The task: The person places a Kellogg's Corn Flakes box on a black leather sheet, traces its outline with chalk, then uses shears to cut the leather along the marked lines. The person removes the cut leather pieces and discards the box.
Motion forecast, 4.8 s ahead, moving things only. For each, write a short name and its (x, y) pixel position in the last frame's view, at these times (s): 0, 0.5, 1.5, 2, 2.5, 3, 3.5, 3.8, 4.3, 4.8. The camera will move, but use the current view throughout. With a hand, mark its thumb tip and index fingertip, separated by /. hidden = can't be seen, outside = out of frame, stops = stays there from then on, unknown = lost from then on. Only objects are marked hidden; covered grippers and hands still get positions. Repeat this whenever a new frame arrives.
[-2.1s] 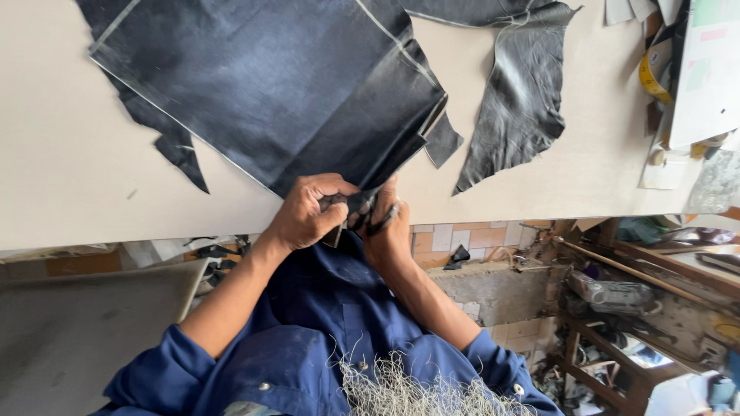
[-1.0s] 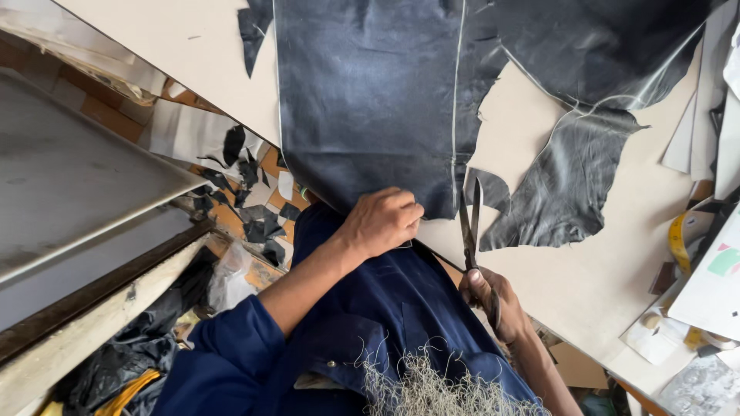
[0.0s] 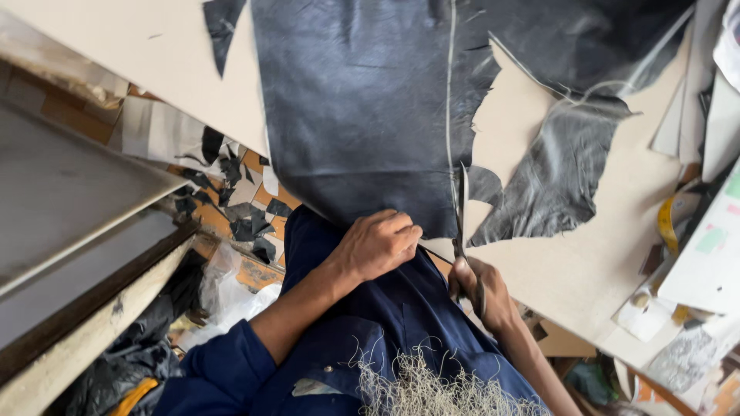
large metal shears: (460, 248) (468, 225) (472, 138) (470, 112) (472, 117) (521, 167) (550, 272) (595, 263) (601, 243) (650, 220)
square black leather panel: (356, 110) (356, 111) (375, 127) (372, 120) (372, 128) (381, 127) (518, 167) (711, 266) (729, 245) (729, 245)
narrow ragged black leather strip: (469, 81) (469, 81) (469, 81) (469, 81) (469, 81) (469, 81) (491, 101) (500, 110) (337, 82) (92, 21)
left hand: (414, 241)/(408, 239) (421, 246)/(417, 242) (422, 261)/(425, 253) (426, 257)/(427, 252) (419, 259)/(421, 255) (420, 247)/(415, 241) (577, 266)/(581, 258) (537, 196)/(559, 173) (306, 115)/(312, 117) (74, 9)/outside
right hand: (461, 259)/(456, 287) (456, 242)/(456, 274) (460, 151)/(446, 193) (463, 121)/(462, 172) (457, 125)/(465, 173) (503, 182)/(494, 213) (506, 284)/(550, 250) (727, 304)/outside (562, 247)/(590, 233) (594, 236)/(609, 234)

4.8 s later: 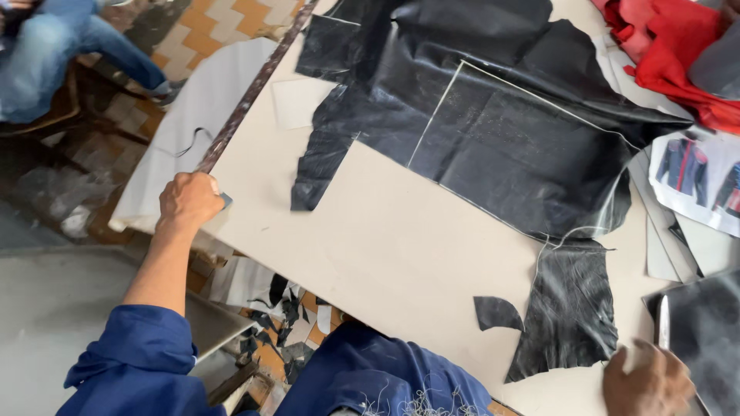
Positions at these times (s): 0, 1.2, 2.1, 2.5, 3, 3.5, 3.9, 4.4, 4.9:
large metal shears: (664, 341) (635, 379) stops
large chalk-marked black leather sheet: (480, 92) (480, 92) (479, 123) (415, 189) (416, 199) (424, 208) (423, 216) (423, 221) (436, 217)
narrow ragged black leather strip: (223, 201) (231, 65) hidden hidden hidden hidden hidden hidden hidden
left hand: (216, 196)/(216, 189) (272, 70)/(250, 74) (299, 86)/(296, 81) (266, 205)/(241, 192) (453, 269)/(443, 225) (535, 317)/(533, 272) (537, 325)/(535, 278) (419, 229)/(403, 192) (487, 281)/(474, 236)
right hand: (623, 358)/(637, 357) (632, 373)/(652, 373) (712, 391)/(702, 401) outside (574, 307)/(585, 302) (575, 280)/(580, 274) (586, 288)/(591, 286) (600, 297)/(606, 302) (595, 309)/(608, 307)

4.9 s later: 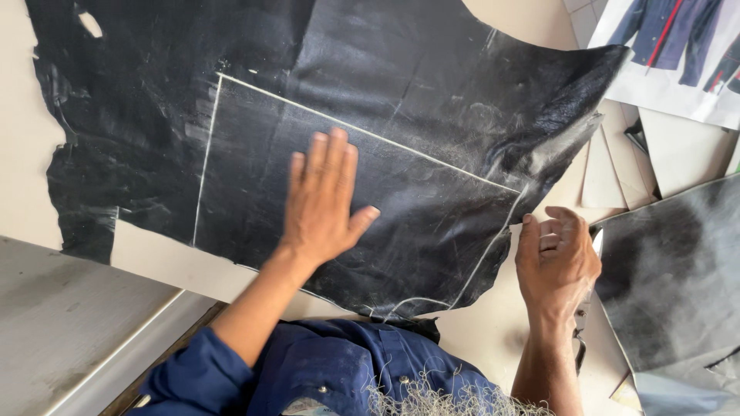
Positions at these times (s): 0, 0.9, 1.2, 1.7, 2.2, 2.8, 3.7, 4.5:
large metal shears: (585, 306) (571, 302) (565, 301) (582, 304) (601, 240) (595, 190) (536, 157) (485, 139)
large chalk-marked black leather sheet: (295, 121) (275, 98) stops
left hand: (373, 208)/(343, 146) (464, 246)/(472, 179) (463, 245)/(470, 179) (464, 251)/(469, 190) (469, 253)/(475, 196) (471, 249)/(477, 191) (468, 244)/(476, 190) (468, 240)/(475, 187)
right hand: (531, 217)/(552, 210) (540, 335)/(563, 337) (532, 345)/(560, 343) (570, 344)/(574, 342) (652, 268)/(626, 281) (599, 219)/(640, 228) (535, 187)/(568, 188) (486, 163)/(531, 170)

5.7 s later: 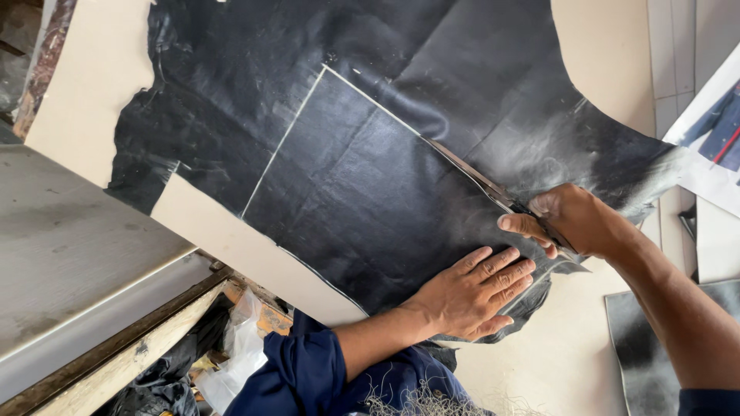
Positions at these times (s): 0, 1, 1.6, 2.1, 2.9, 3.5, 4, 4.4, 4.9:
large metal shears: (504, 199) (443, 164) (417, 142) (396, 125) (408, 134) (494, 395) (416, 394) (422, 361) (419, 359)
large chalk-marked black leather sheet: (370, 121) (370, 121) (370, 121) (370, 121) (370, 121) (385, 92) (369, 92) (359, 96) (365, 98)
left hand: (509, 324)/(527, 277) (506, 322)/(524, 276) (505, 323)/(525, 278) (504, 326)/(524, 281) (501, 321)/(518, 278) (467, 333)/(476, 323) (445, 317)/(448, 317) (445, 319)/(447, 312) (447, 312)/(440, 309)
right hand: (497, 222)/(545, 243) (438, 186)/(490, 207) (413, 169)/(464, 192) (383, 147)/(436, 174) (405, 169)/(454, 188) (486, 410)/outside outside (410, 373)/(386, 385) (408, 363)/(386, 374)

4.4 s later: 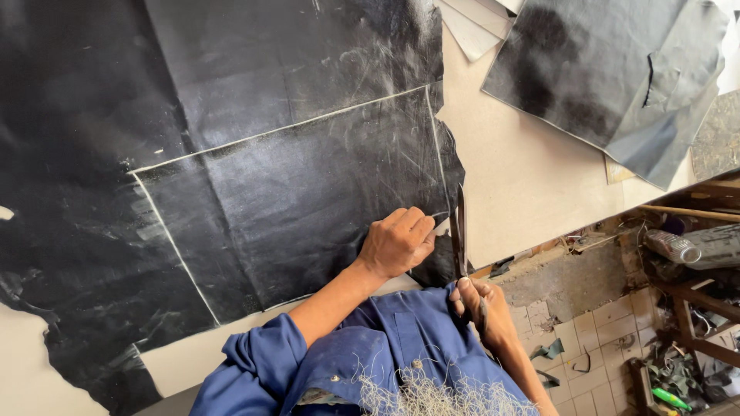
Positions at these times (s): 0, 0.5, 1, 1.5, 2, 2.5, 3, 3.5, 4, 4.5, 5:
large metal shears: (462, 266) (458, 267) (456, 263) (467, 242) (462, 232) (459, 211) (464, 184) (485, 180) (493, 235) (464, 277) (447, 285)
large chalk-marked black leather sheet: (208, 168) (208, 161) (204, 155) (204, 179) (210, 180) (207, 186) (209, 181) (221, 175) (222, 225) (274, 239) (266, 241)
left hand: (433, 232)/(427, 227) (427, 228)/(421, 232) (424, 230)/(419, 234) (434, 240)/(430, 241) (434, 251)/(429, 250) (436, 251)/(431, 251) (441, 250)/(434, 250) (445, 234)/(443, 229) (403, 290)/(401, 289) (393, 309)/(391, 312) (387, 307)/(382, 308)
right hand: (463, 283)/(460, 306) (454, 279)/(452, 300) (452, 274)/(452, 300) (460, 260)/(465, 285) (453, 245)/(456, 271) (455, 219)/(458, 249) (459, 199)/(461, 230) (499, 185)/(504, 219) (511, 231)/(534, 244) (472, 285)/(507, 277) (456, 295)/(491, 281)

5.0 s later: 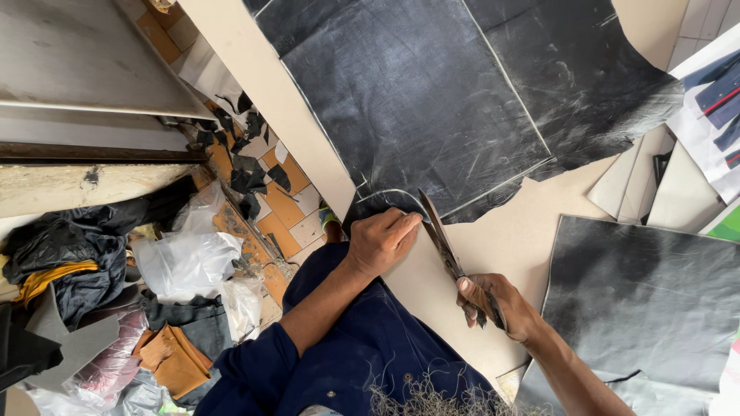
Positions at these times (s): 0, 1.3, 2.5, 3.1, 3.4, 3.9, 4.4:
large metal shears: (453, 268) (493, 242) (448, 159) (436, 152) (438, 159) (448, 220) (428, 258)
large chalk-marked black leather sheet: (474, 75) (437, 47) (435, 32) (434, 35) (438, 33) (427, 29) (444, 21)
left hand: (417, 218)/(421, 213) (420, 218)/(418, 211) (421, 213)/(419, 208) (420, 207)/(416, 203) (386, 230)/(379, 231) (301, 233)/(296, 224) (364, 202)/(349, 190)
right hand: (463, 277)/(467, 307) (504, 247)/(520, 272) (464, 175)/(494, 157) (462, 169)/(494, 137) (468, 182)/(495, 153) (454, 249)/(493, 243) (438, 262)/(453, 292)

